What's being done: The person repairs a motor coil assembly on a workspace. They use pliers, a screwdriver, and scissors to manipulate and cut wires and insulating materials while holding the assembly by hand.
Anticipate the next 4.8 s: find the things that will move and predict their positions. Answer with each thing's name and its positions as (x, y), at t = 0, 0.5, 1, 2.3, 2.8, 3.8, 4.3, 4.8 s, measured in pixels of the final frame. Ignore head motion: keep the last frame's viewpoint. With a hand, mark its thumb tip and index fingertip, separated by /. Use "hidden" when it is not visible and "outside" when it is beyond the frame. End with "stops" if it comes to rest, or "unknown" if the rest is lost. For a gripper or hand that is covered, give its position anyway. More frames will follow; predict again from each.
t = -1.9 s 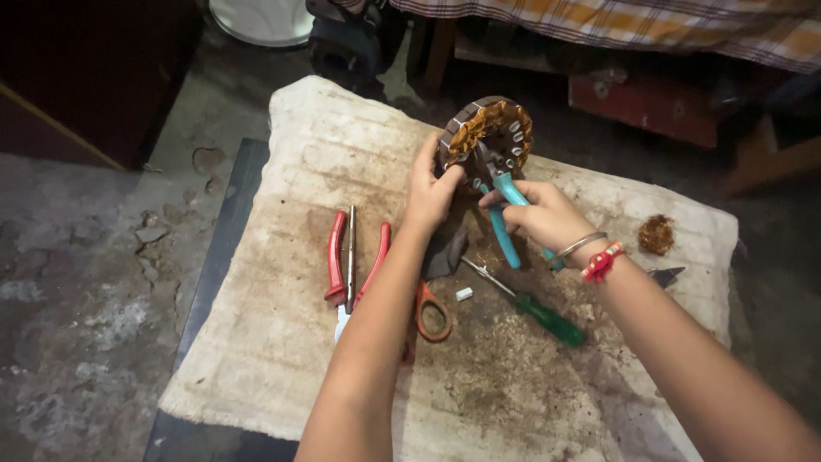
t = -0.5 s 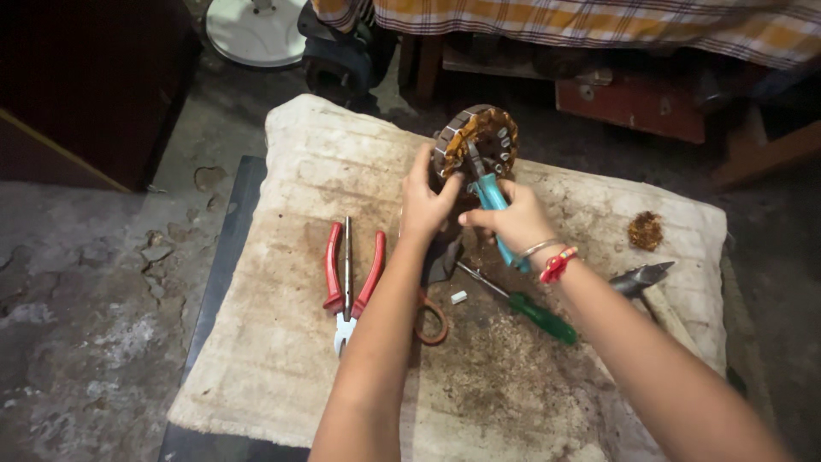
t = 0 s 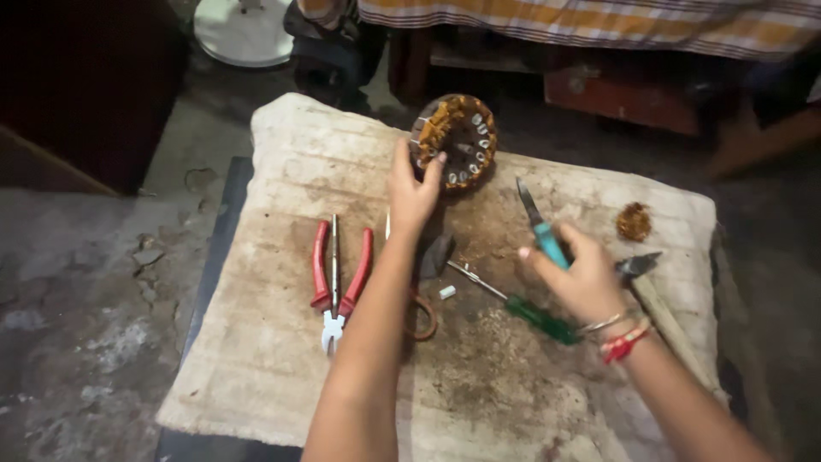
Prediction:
round motor stator with copper windings: (454, 141) (456, 147) (470, 152) stops
teal-handled cutting pliers: (544, 235) (549, 279) hidden (570, 284) stops
green-handled screwdriver: (517, 305) (517, 305) (513, 221) (485, 190) (478, 175) (588, 246) stops
left hand: (440, 155)/(419, 138) (433, 169)/(422, 142) (439, 164)/(432, 150) (437, 161)/(427, 136) (438, 162)/(435, 145) (440, 162)/(427, 134) (437, 160)/(432, 140) (437, 163)/(432, 139)
right hand: (523, 255)/(540, 249) (519, 301)/(542, 268) (526, 237)/(518, 217) (477, 202)/(485, 196) (478, 201)/(499, 231) (470, 325)/(485, 297) (416, 331)/(413, 292) (419, 334)/(426, 323)

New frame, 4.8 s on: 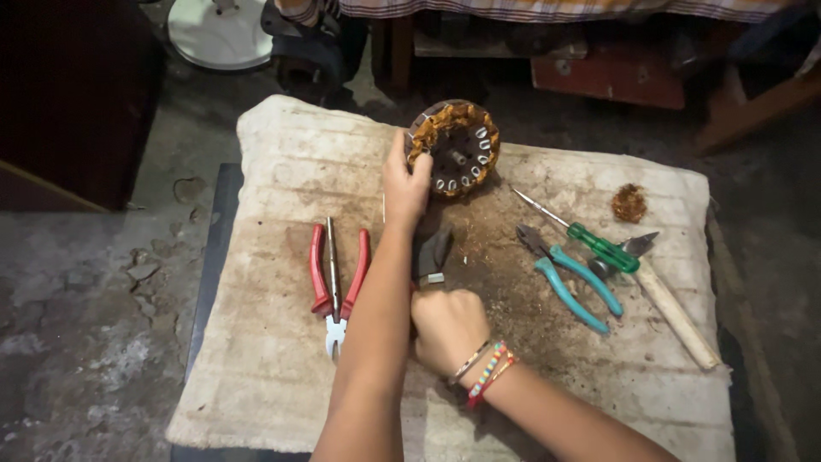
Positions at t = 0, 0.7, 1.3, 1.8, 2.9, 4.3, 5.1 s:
round motor stator with copper windings: (454, 148) (455, 145) (456, 142) (457, 140) (458, 140) (468, 158) (476, 170)
teal-handled cutting pliers: (562, 271) (553, 264) (533, 225) (480, 185) (453, 176) (486, 223) (485, 220)
left hand: (424, 155)/(417, 131) (428, 154)/(420, 135) (429, 152)/(419, 133) (428, 151)/(416, 128) (425, 152)/(419, 132) (438, 164)/(430, 141) (487, 126)/(471, 132)
right hand: (418, 329)/(424, 317) (552, 309)/(573, 271) (538, 243)/(520, 240) (490, 210)/(464, 194) (444, 207)/(462, 178) (486, 246)/(480, 228) (482, 244)/(486, 209)

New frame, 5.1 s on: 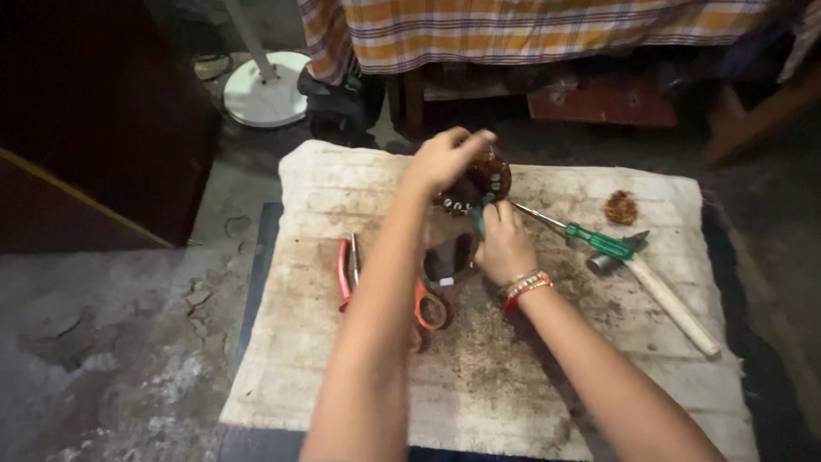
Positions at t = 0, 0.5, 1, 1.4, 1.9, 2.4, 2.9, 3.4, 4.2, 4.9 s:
round motor stator with copper windings: (477, 180) (460, 180) (449, 178) (451, 180) (449, 178) (452, 177) (447, 174) (451, 177) (454, 180) (452, 174)
teal-handled cutting pliers: (482, 214) (461, 223) (443, 228) (461, 262) (672, 243) (719, 225) (534, 210) (482, 187) (479, 207) (676, 235)
left hand: (481, 142)/(471, 150) (460, 129)/(447, 149) (431, 135)/(423, 160) (432, 133)/(427, 158) (432, 132)/(426, 152) (444, 126)/(431, 149) (445, 124)/(440, 140) (449, 127)/(442, 140) (452, 127)/(434, 142) (454, 122)/(434, 137)
right hand: (487, 242)/(488, 212) (473, 244)/(470, 225) (450, 254)/(449, 241) (473, 285)/(467, 266) (683, 268)/(668, 250) (727, 273)/(713, 232) (545, 257)/(532, 208) (483, 207)/(483, 193) (496, 229)/(486, 207) (690, 263)/(668, 246)

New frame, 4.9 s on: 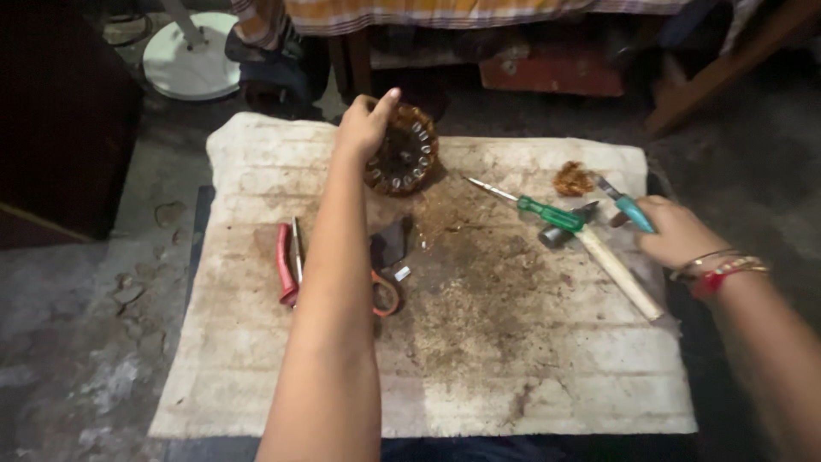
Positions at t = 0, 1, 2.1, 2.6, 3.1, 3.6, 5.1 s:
round motor stator with copper windings: (400, 150) (396, 156) (398, 143) (396, 145) (411, 138) (410, 137) (402, 145)
teal-handled cutting pliers: (626, 208) (663, 171) (416, 169) (400, 179) (420, 177) (425, 177) (525, 262)
left hand: (397, 93)/(379, 109) (384, 93)/(372, 109) (375, 177)/(358, 120) (379, 168)/(361, 121) (390, 152)/(371, 117) (388, 146)/(369, 128) (377, 137)/(353, 124)
right hand: (639, 236)/(618, 220) (678, 220)/(668, 177) (416, 215)/(424, 180) (412, 202)/(405, 201) (422, 200)/(416, 198) (430, 201)/(423, 197) (522, 278)/(518, 268)

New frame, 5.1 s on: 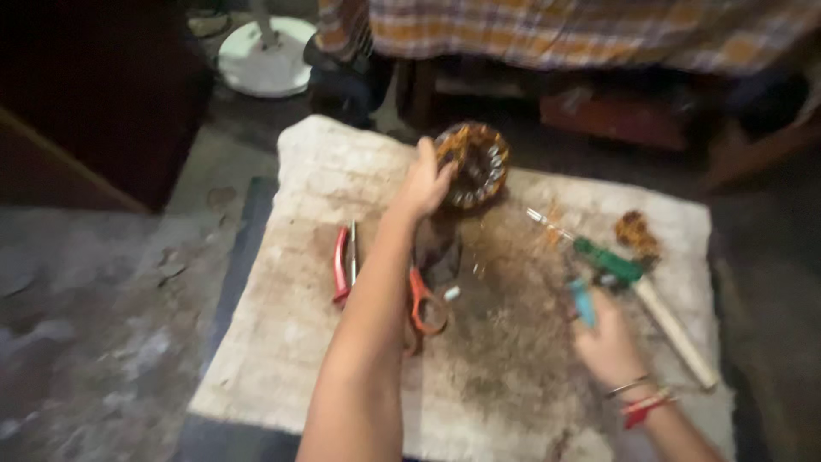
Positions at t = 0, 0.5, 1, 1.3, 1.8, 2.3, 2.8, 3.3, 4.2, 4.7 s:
round motor stator with copper windings: (470, 166) (460, 165) (463, 161) (459, 165) (458, 164) (455, 163) stops
teal-handled cutting pliers: (581, 298) (687, 262) (687, 318) (697, 329) (696, 325) (692, 324) (690, 320) (685, 319) stops
left hand: (448, 155)/(426, 139) (441, 164)/(423, 152) (443, 163)/(423, 149) (440, 163)/(421, 148) stops
right hand: (576, 313)/(572, 302) (705, 308)/(700, 268) (685, 343)/(688, 307) (671, 354)/(688, 319) (674, 347)/(687, 314) (672, 346)/(678, 319) (665, 343)/(679, 316) (662, 336)/(681, 313) (661, 343)/(672, 317) (659, 343)/(671, 316)

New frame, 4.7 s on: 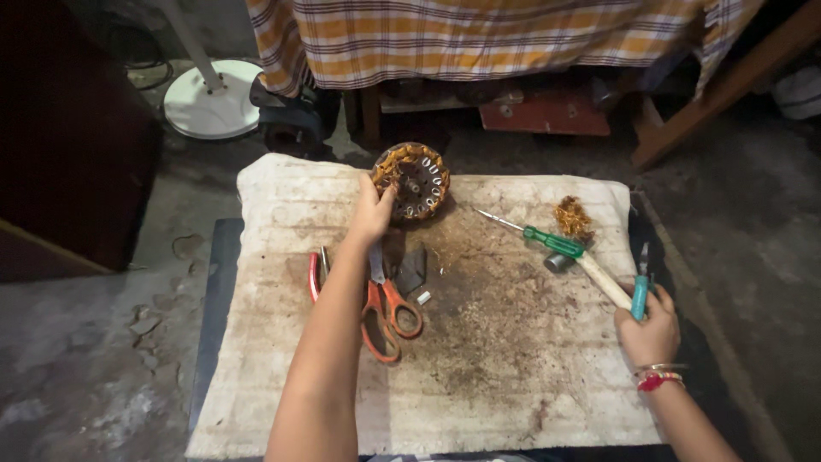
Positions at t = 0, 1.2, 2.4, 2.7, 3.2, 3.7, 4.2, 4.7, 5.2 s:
round motor stator with copper windings: (410, 182) (414, 181) (417, 181) (416, 180) (419, 181) (425, 182) (430, 189) (413, 177) (424, 188)
teal-handled cutting pliers: (640, 290) (445, 194) (432, 197) (433, 197) (438, 197) (441, 199) (455, 212) (599, 235) (605, 260)
left hand: (394, 185)/(379, 174) (397, 189)/(381, 178) (399, 188)/(385, 181) (399, 187)/(384, 178) (403, 186)/(385, 180) (403, 149)/(399, 161) (416, 146)/(408, 164) (388, 136)/(390, 149) (410, 155)/(404, 170)
right hand: (624, 310)/(629, 284) (454, 237)/(446, 192) (431, 228)/(432, 192) (438, 223)/(436, 195) (440, 216)/(452, 184) (445, 217)/(454, 199) (460, 232)/(475, 207) (592, 256)/(617, 220) (609, 286)/(604, 265)

